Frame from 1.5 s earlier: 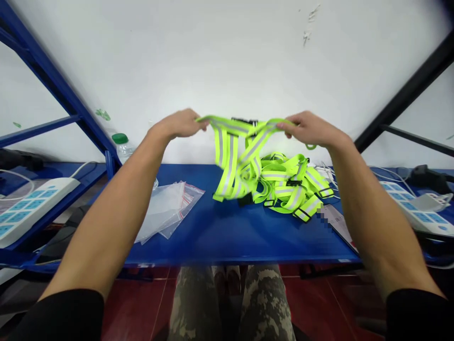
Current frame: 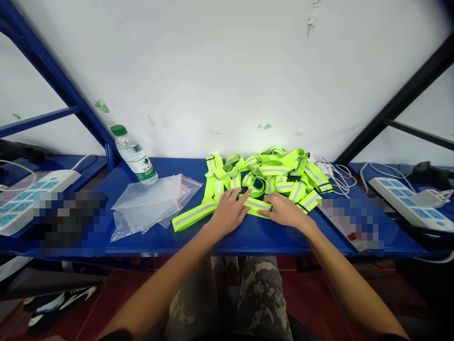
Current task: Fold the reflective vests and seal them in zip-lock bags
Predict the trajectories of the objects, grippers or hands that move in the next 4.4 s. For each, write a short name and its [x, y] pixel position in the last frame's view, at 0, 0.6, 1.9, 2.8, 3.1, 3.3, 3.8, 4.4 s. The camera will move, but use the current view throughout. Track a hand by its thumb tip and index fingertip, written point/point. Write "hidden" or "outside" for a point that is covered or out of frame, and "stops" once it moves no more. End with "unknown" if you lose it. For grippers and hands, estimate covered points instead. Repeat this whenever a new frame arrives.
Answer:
left hand: [250, 209]/[251, 196] [241, 209]/[242, 200] [222, 198]/[221, 185] [209, 212]/[198, 198] [232, 190]/[225, 179] [236, 199]/[241, 188] [245, 207]/[244, 185] [236, 213]/[235, 195]
right hand: [259, 211]/[262, 205] [270, 196]/[281, 184] [228, 213]/[221, 206] [230, 214]/[223, 208] [231, 214]/[225, 208] [236, 216]/[232, 214] [243, 207]/[241, 202] [245, 206]/[241, 205]

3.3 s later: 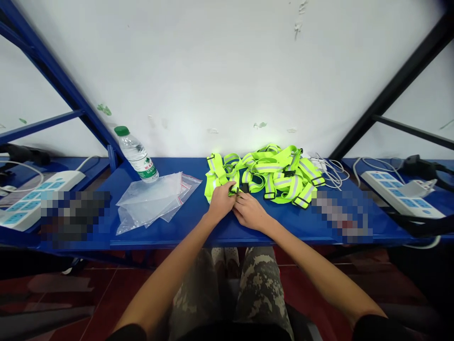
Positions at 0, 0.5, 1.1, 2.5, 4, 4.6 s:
left hand: [233, 193]/[237, 183] [242, 201]/[240, 181] [233, 207]/[232, 190] [229, 203]/[227, 188] [230, 198]/[229, 194] [229, 200]/[232, 197]
right hand: [233, 209]/[230, 208] [239, 200]/[237, 195] [241, 200]/[238, 199] [234, 202]/[229, 196] [230, 187]/[229, 191] [224, 164]/[222, 158]

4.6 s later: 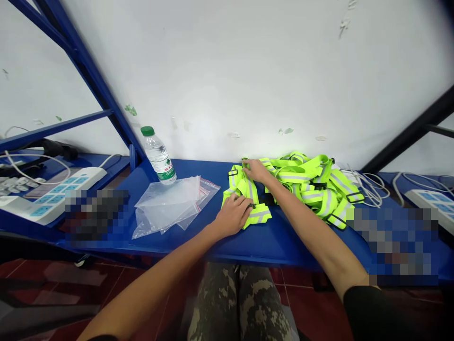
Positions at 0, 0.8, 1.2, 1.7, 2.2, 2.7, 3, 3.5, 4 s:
neon yellow reflective vest: [245, 192] [246, 189] [244, 183] [246, 180] [246, 180] [246, 184] [244, 185] stops
left hand: [252, 211]/[254, 207] [249, 200]/[251, 200] [249, 193]/[253, 195] [249, 189]/[251, 187] [246, 186]/[244, 192] [243, 180]/[241, 183] [240, 184]/[239, 182] [248, 192]/[244, 193] [246, 184]/[241, 188]
right hand: [243, 170]/[241, 163] [264, 173]/[258, 170] [246, 217]/[247, 200] [249, 205]/[248, 198] [248, 197]/[251, 198] [249, 189]/[248, 190] [246, 196]/[249, 195] [244, 204]/[248, 198] [247, 196]/[247, 194]

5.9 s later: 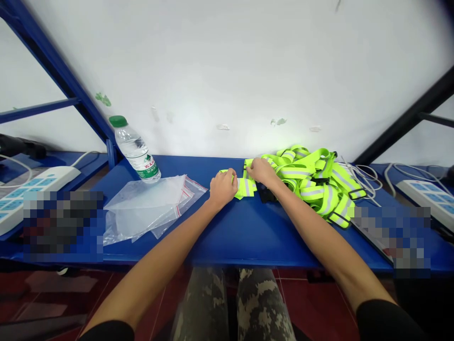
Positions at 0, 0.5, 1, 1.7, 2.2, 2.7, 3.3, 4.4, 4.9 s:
neon yellow reflective vest: [240, 185] [246, 186] [241, 183] [242, 179] [245, 183] [241, 185] [230, 187] [244, 177] [245, 176]
clear zip-lock bag: [146, 199] [146, 199] [146, 199] [146, 199] [146, 199] [146, 199] [140, 197] [212, 168] [211, 168]
left hand: [235, 177]/[235, 177] [240, 180]/[241, 176] [239, 178]/[237, 172] [238, 168]/[237, 175] [245, 176]/[244, 169] [240, 174]/[237, 160] [206, 181]/[190, 166] [226, 174]/[227, 170] [229, 171]/[226, 168]
right hand: [248, 167]/[252, 168] [237, 170]/[238, 171] [245, 205]/[239, 179] [243, 179]/[247, 182] [244, 172]/[247, 181] [231, 200]/[238, 168] [228, 198]/[230, 176] [239, 187]/[250, 172] [240, 183]/[254, 171]

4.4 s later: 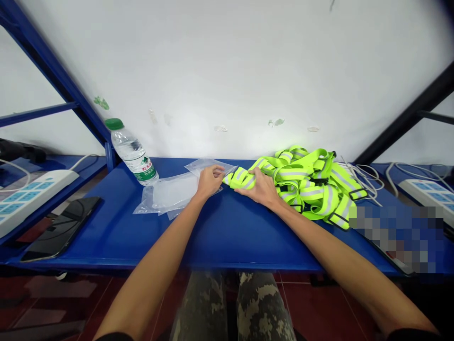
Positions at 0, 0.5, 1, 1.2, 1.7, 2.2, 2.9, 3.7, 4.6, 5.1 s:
neon yellow reflective vest: [241, 179] [243, 177] [244, 181] [244, 181] [241, 186] [246, 178] [250, 178] [250, 179] [253, 177] [256, 175]
clear zip-lock bag: [209, 170] [207, 170] [206, 168] [205, 169] [215, 169] [220, 163] [226, 167] [233, 164] [242, 166] [252, 164]
left hand: [223, 175]/[225, 171] [226, 173]/[224, 170] [231, 171]/[232, 169] [232, 172]/[233, 170] [234, 174]/[235, 170] [241, 179]/[244, 175] [236, 183]/[243, 171] [236, 180]/[239, 162] [263, 195]/[251, 175] [268, 198]/[260, 180]
right hand: [237, 189]/[248, 173] [238, 185]/[252, 173] [236, 188]/[250, 175] [235, 189]/[248, 177] [232, 195]/[242, 182] [241, 185]/[252, 168] [242, 181]/[254, 171] [245, 179]/[250, 173] [254, 167]/[260, 175] unknown

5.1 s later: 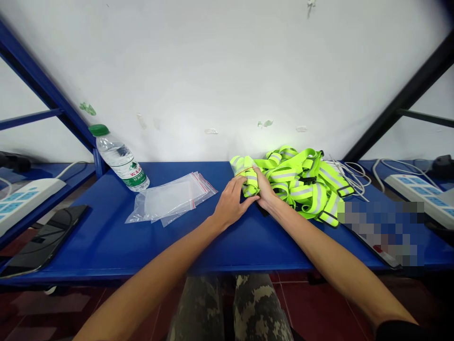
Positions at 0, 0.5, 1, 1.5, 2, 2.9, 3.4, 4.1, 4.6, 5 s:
neon yellow reflective vest: [246, 176] [241, 175] [238, 171] [239, 174] [237, 173] [239, 172] [234, 175] [228, 174] [232, 171] [237, 172]
clear zip-lock bag: [240, 166] [238, 167] [236, 165] [238, 165] [239, 165] [240, 167] [234, 170] [227, 171] [232, 169] [237, 169]
left hand: [259, 199]/[251, 181] [247, 189]/[245, 179] [242, 186]/[240, 176] [244, 187]/[242, 176] [240, 186]/[239, 177] [238, 184]/[236, 180] [237, 183]/[228, 175] [229, 183]/[226, 184] [231, 174]/[229, 177] [242, 182]/[236, 179]

